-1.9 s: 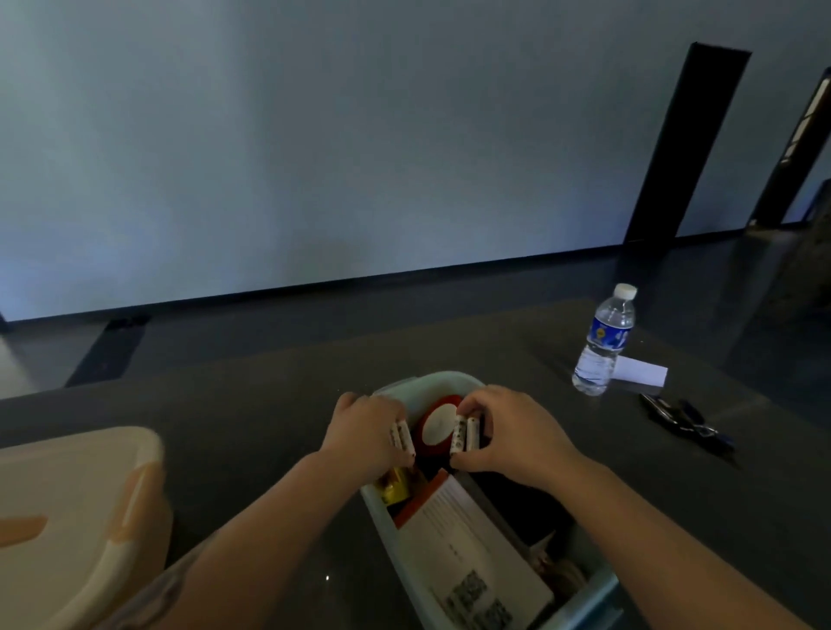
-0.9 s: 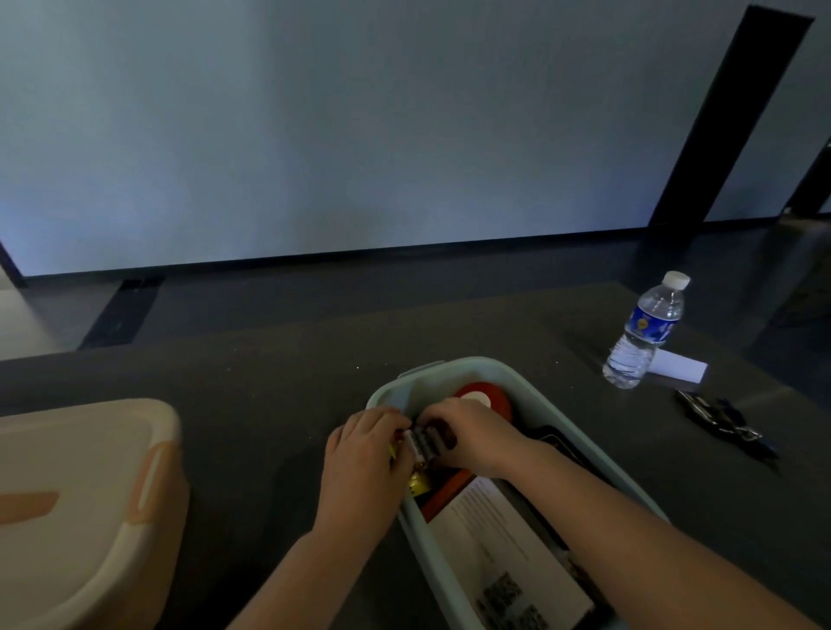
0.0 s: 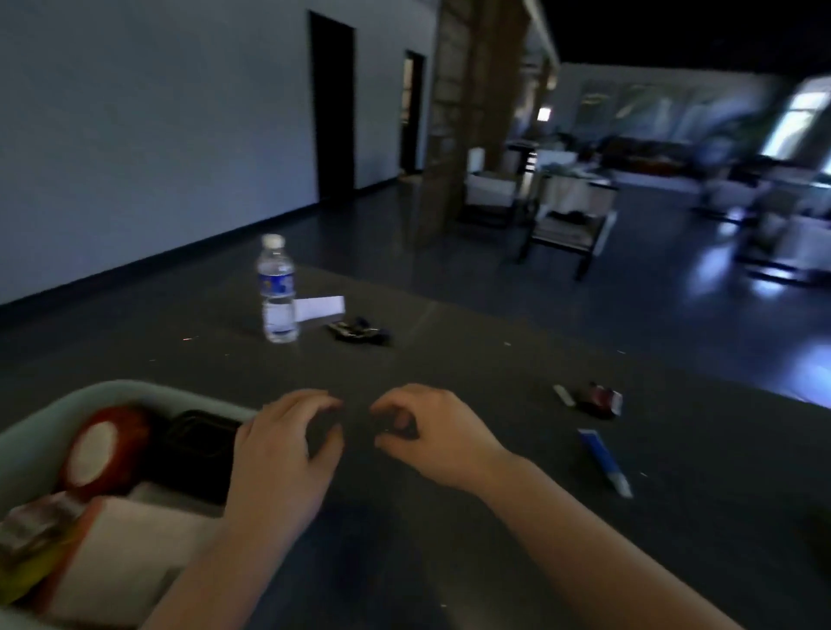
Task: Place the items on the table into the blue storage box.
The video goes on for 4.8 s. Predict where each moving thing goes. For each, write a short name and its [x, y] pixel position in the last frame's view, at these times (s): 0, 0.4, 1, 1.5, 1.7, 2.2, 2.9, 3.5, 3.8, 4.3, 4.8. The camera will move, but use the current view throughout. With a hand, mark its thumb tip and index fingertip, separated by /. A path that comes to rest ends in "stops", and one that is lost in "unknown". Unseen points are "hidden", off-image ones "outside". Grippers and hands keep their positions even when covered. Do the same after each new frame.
single small white battery: [564, 395] [564, 395] [564, 395] [573, 406] [566, 401] [401, 404] outside [25, 486] hidden hidden hidden
large red battery pack: [600, 400] [600, 400] [600, 400] [609, 410] [624, 420] [461, 382] [152, 445] [108, 439] [99, 450] [78, 460] [78, 460]
left hand: [338, 436]/[341, 409] [572, 439]/[573, 418] [596, 408]/[586, 380] [586, 409]/[577, 383] [585, 406]/[571, 380] [426, 415]/[405, 380] outside [46, 482]/[35, 458] [43, 464]/[35, 442] [313, 428]/[312, 402] [545, 463]/[546, 438]
right hand: [376, 439]/[369, 410] [630, 476]/[625, 442] [624, 431]/[635, 404] [600, 419]/[615, 393] [611, 432]/[624, 402] [451, 415]/[461, 365] [119, 500]/[124, 424] [73, 474]/[71, 421] [74, 469]/[69, 421] [359, 446]/[364, 408] [599, 500]/[606, 467]

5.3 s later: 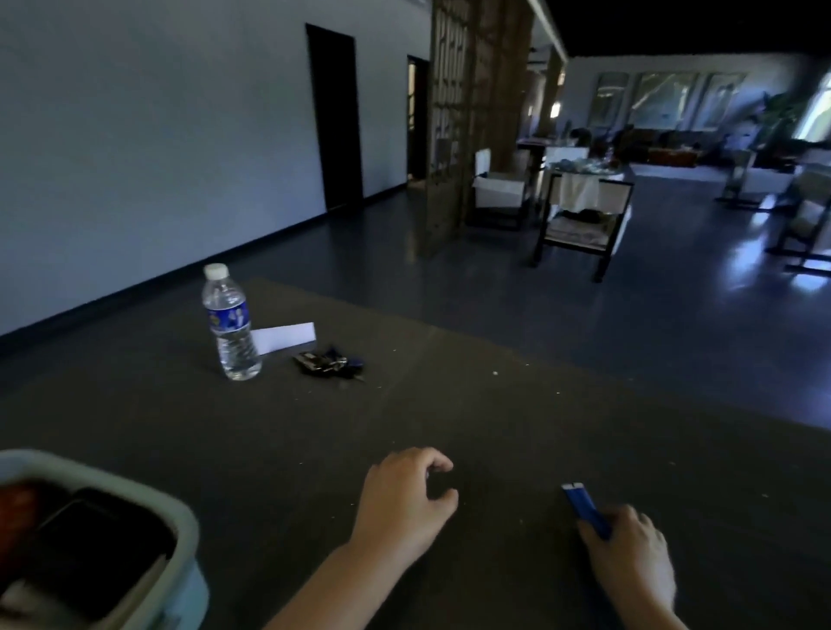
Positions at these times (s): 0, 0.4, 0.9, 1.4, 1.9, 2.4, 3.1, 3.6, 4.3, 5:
blue tube with white cap: [588, 512] [471, 452] [425, 386] [431, 398] [353, 421] [80, 489] [45, 574] outside outside outside
bunch of keys: [328, 364] [328, 364] [331, 364] [346, 376] [302, 391] outside outside outside stops
left hand: [464, 484]/[464, 457] [386, 423]/[385, 408] [340, 364]/[337, 356] [338, 358]/[333, 360] [278, 359]/[271, 361] outside outside outside [20, 501]/[16, 492] [98, 429]/[101, 425]
right hand: [575, 519]/[601, 510] [460, 460]/[473, 448] [414, 395]/[422, 381] [421, 407]/[428, 392] [342, 440]/[353, 427] [69, 521]/[86, 498] [21, 599]/[40, 572] outside/[20, 610] [57, 517]/[78, 502] [189, 295]/[201, 248]

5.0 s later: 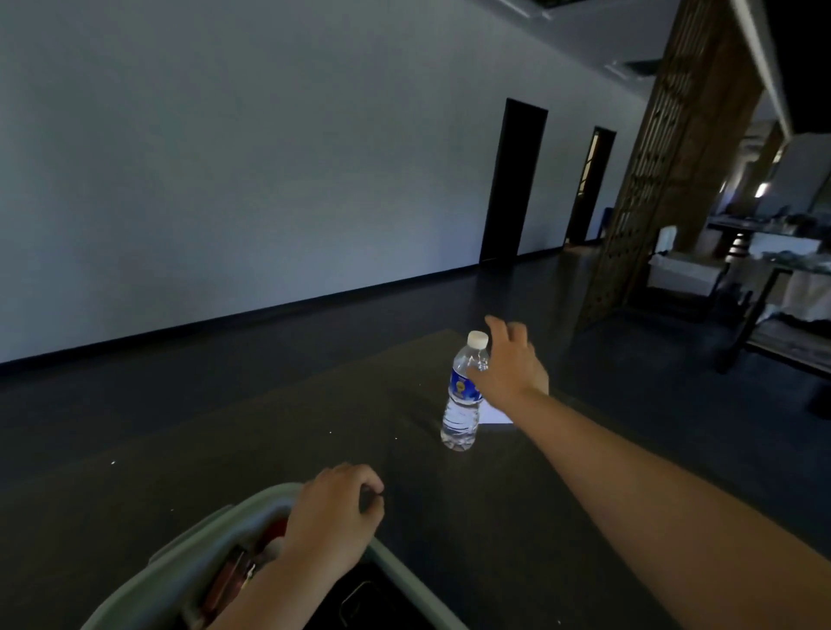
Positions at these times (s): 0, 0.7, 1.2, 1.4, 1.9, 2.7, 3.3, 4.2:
water bottle with blue label: [465, 392] [465, 393] [480, 423] [462, 421] outside outside outside outside
left hand: [384, 490]/[387, 488] [386, 493]/[389, 488] [346, 535]/[350, 515] [286, 580]/[292, 564] outside outside [379, 524]/[384, 502] [410, 469]/[411, 462]
right hand: [470, 366]/[489, 319] [468, 359]/[476, 337] [480, 367]/[501, 359] [487, 335]/[502, 326] outside/[410, 617] outside [433, 574]/[445, 534] [476, 419]/[475, 395]

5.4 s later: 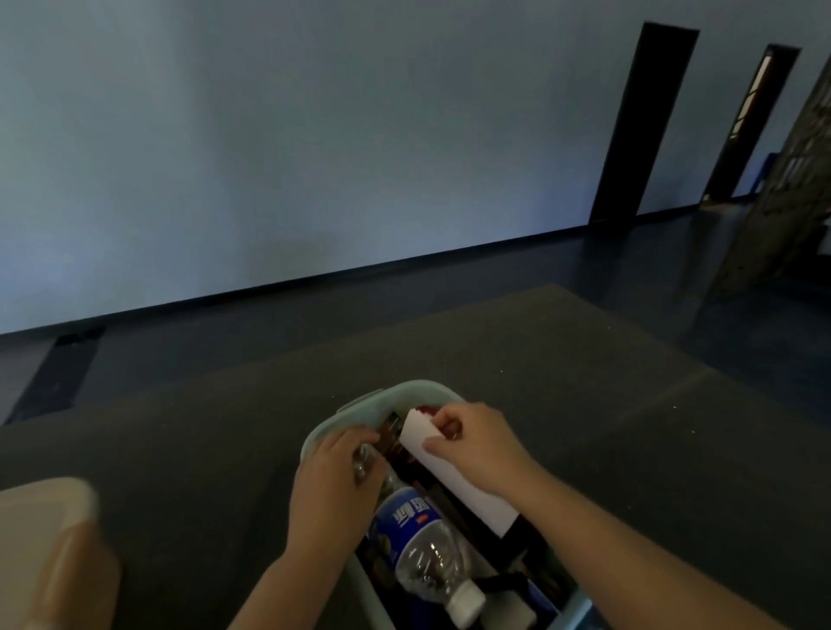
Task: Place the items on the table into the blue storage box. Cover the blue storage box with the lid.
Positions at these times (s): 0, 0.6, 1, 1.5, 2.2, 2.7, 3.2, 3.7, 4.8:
water bottle with blue label: [413, 530] [413, 530] [413, 528] [410, 530] [417, 551] [434, 565] [423, 546] stops
folded white paper: [457, 473] [446, 478] stops
blue storage box: [441, 520] [441, 520] [455, 536] [452, 537] [440, 555] [420, 563] [432, 619] stops
left hand: [385, 458]/[381, 432] [381, 435]/[376, 403] [387, 437]/[380, 407] [371, 423]/[366, 397] [318, 461]/[312, 430] [372, 558]/[364, 503] [433, 557]/[417, 507] outside unknown
right hand: [422, 439]/[424, 427] [442, 520]/[443, 491] [417, 570]/[410, 498] [434, 555]/[432, 510] [506, 516]/[491, 477] [522, 594]/[519, 534] [515, 577]/[505, 518] outside unknown

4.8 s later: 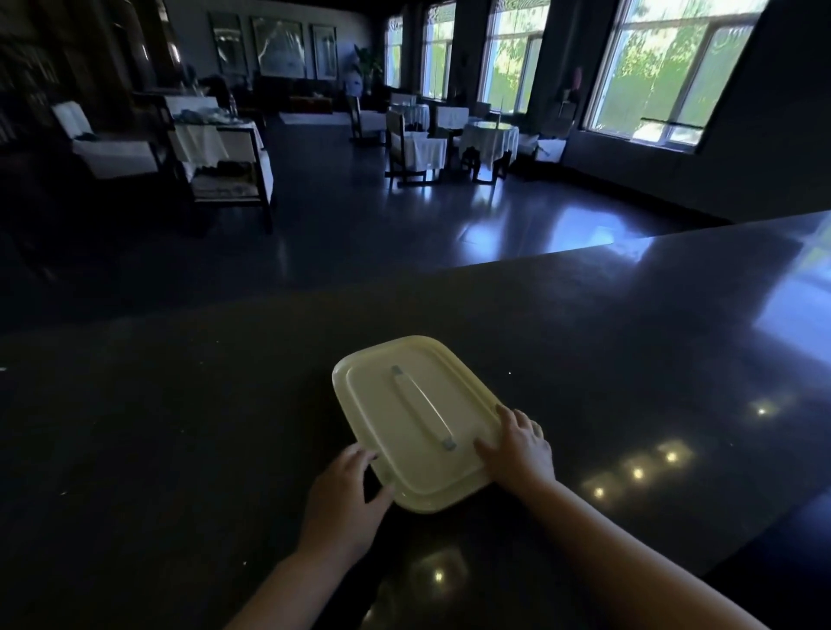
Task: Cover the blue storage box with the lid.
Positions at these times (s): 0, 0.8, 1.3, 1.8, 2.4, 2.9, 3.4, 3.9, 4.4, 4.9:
cream lid with blue handle: [423, 416] [335, 401] outside hidden hidden hidden hidden hidden hidden hidden
left hand: [396, 476]/[382, 442] [300, 446]/[278, 412] outside unknown
right hand: [474, 436]/[501, 400] [403, 377]/[409, 366] [37, 454]/[47, 421] unknown

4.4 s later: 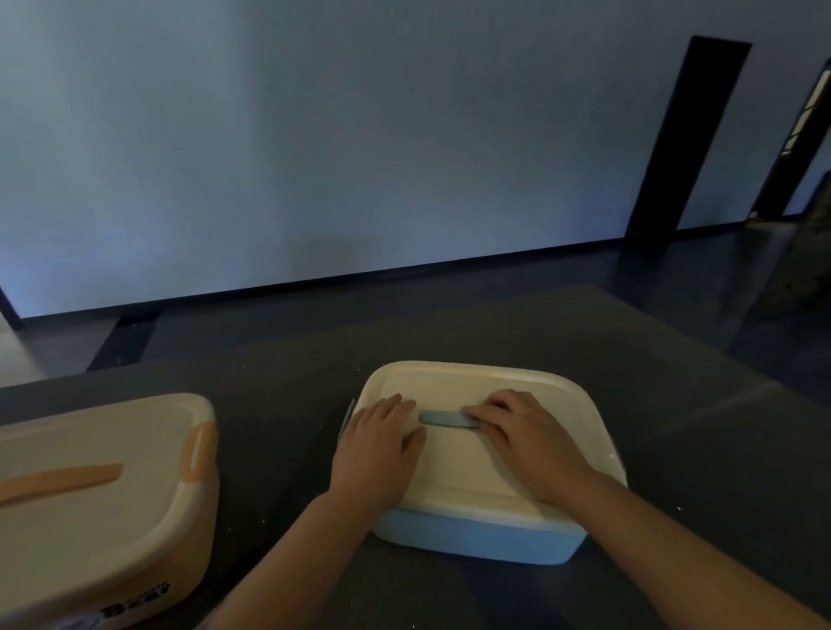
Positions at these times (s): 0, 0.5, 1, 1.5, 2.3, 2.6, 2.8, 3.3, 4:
left hand: [422, 421]/[413, 388] [491, 416]/[487, 382] [500, 417]/[490, 383] [501, 420]/[491, 384] [382, 420]/[351, 414] [382, 423]/[353, 408] [378, 423]/[351, 402] [378, 421]/[356, 396] [388, 399]/[375, 376]
right hand: [479, 421]/[460, 401] [511, 417]/[498, 396] [564, 432]/[588, 445] [572, 430]/[588, 445] [429, 435]/[433, 392] [429, 435]/[433, 389] [428, 437]/[433, 391] [430, 432]/[433, 397] [568, 425]/[575, 403]

